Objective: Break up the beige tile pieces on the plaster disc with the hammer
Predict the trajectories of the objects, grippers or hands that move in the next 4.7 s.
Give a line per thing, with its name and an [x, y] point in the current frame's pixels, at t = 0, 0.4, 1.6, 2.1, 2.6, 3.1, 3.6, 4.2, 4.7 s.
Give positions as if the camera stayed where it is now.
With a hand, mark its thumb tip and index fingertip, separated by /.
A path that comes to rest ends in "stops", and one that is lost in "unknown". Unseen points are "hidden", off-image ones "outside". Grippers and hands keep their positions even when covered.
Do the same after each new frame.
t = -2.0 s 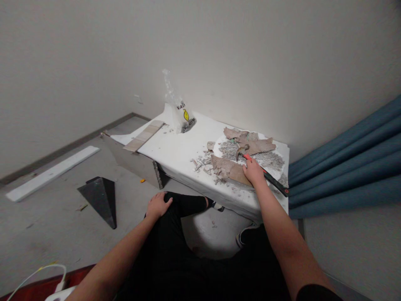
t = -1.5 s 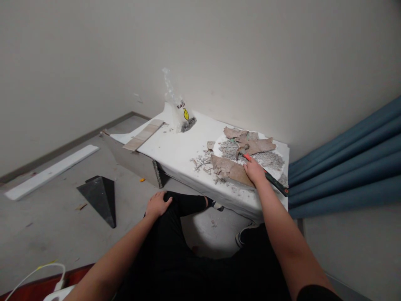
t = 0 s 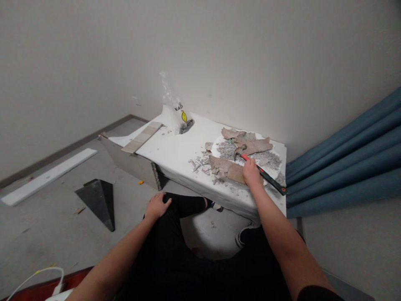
left hand: [170, 199]/[166, 194] [170, 199]/[165, 194] outside/[223, 276] outside outside [199, 173]/[199, 174] [201, 174]/[201, 174] [229, 160]/[227, 161] [232, 162]/[231, 162]

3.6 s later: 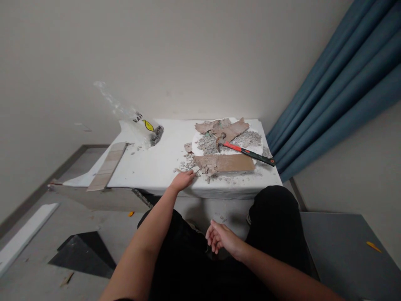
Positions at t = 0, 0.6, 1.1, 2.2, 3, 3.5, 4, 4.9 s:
claw hammer with red and black handle: [243, 150] [244, 151] [243, 151] [252, 157] [240, 164] [237, 167] [235, 169] [234, 172]
left hand: [191, 179]/[192, 179] [214, 155]/[212, 156] [218, 155]/[217, 156] [220, 155]/[219, 156] [220, 156]/[217, 149] [220, 156]/[216, 150] [220, 157]/[217, 150] [224, 167]/[213, 145]
right hand: [211, 219]/[207, 239] [245, 153]/[245, 151] [243, 155]/[244, 151] [248, 162]/[247, 158] [237, 170]/[236, 174] [236, 171]/[236, 174] [235, 172]/[234, 174] [234, 176]/[232, 178]

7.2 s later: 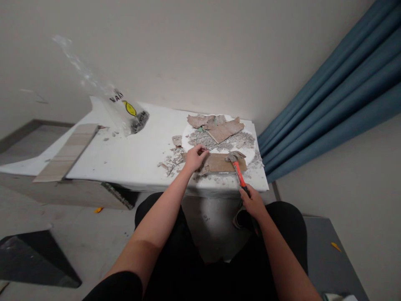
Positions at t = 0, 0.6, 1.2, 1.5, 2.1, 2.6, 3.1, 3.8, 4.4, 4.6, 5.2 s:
claw hammer with red and black handle: [243, 184] [243, 184] [243, 184] [243, 184] [235, 171] [234, 172] [229, 175] [229, 176] [248, 183] stops
left hand: [208, 152]/[207, 152] [213, 153]/[212, 153] [214, 153]/[212, 154] [214, 154]/[213, 154] [214, 155]/[211, 144] [214, 156]/[212, 145] [216, 159]/[210, 141] [218, 167]/[209, 141] [173, 169]/[171, 167] [175, 169]/[173, 166] [174, 154]/[173, 153]
right hand: [240, 189]/[238, 187] [240, 189]/[238, 190] [240, 189]/[238, 190] [241, 189]/[238, 189] [231, 175]/[229, 179] [230, 176]/[229, 180] [227, 178]/[226, 181] [225, 180]/[224, 183] [244, 188]/[243, 189] stops

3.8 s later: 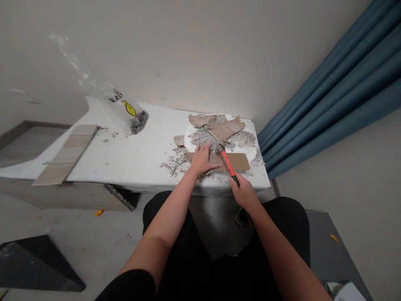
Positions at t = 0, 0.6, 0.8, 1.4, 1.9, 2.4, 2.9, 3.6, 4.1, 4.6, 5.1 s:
claw hammer with red and black handle: [233, 175] [251, 180] [250, 182] [251, 183] [251, 183] [251, 183] [251, 183] [250, 183] [246, 171] [239, 168] [237, 170]
left hand: [221, 166]/[211, 141] [175, 169]/[173, 168] [177, 170]/[175, 166] [176, 154]/[175, 153] [215, 151]/[215, 152] [216, 151]/[215, 152] [217, 151]/[216, 152] [217, 152]/[216, 153] [217, 153]/[216, 147] stops
right hand: [229, 179]/[228, 181] [247, 186]/[246, 187] [247, 187]/[246, 187] [248, 187]/[245, 189] [248, 187]/[246, 189] [248, 188]/[245, 188] [248, 188]/[245, 187] [248, 188]/[245, 187] [243, 176]/[240, 178] [234, 173]/[234, 178] [233, 174]/[233, 179]

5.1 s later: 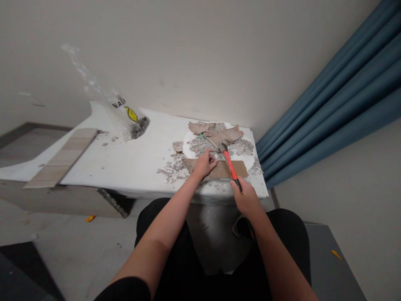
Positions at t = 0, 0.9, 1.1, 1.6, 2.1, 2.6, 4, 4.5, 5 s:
claw hammer with red and black handle: [235, 178] [234, 179] [236, 177] [234, 179] [229, 181] [231, 183] [239, 188] stops
left hand: [216, 162]/[215, 153] [216, 162]/[215, 153] [216, 163]/[215, 153] [210, 162]/[210, 147] [205, 163]/[209, 153] [203, 163]/[206, 153] [183, 179]/[184, 177] [181, 175]/[180, 174] [207, 158]/[206, 158]
right hand: [231, 183]/[230, 187] [233, 183]/[232, 187] [232, 182]/[232, 187] [231, 183]/[229, 188] [228, 185]/[226, 188] [228, 187]/[226, 188] [235, 191]/[234, 193] stops

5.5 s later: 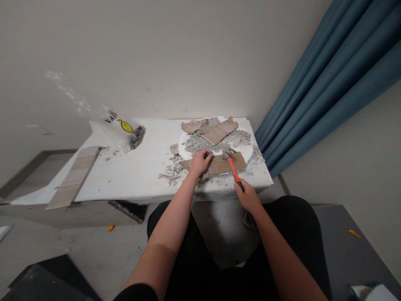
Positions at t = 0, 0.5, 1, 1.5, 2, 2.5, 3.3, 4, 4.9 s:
claw hammer with red and black handle: [237, 180] [237, 180] [238, 172] [233, 172] [232, 171] [233, 171] [231, 177] [242, 176] [244, 178]
left hand: [212, 155]/[211, 155] [213, 156]/[213, 156] [214, 157]/[212, 150] [214, 157]/[211, 148] [214, 158]/[212, 149] [214, 158]/[211, 148] [199, 157]/[196, 144] [164, 167]/[164, 163] [177, 164]/[177, 164]
right hand: [235, 184]/[235, 187] [235, 184]/[236, 188] [235, 177]/[234, 182] [231, 175]/[230, 178] [231, 174]/[230, 177] [231, 175]/[229, 177] [227, 182]/[227, 186] [238, 182]/[238, 184] [241, 184]/[242, 186]

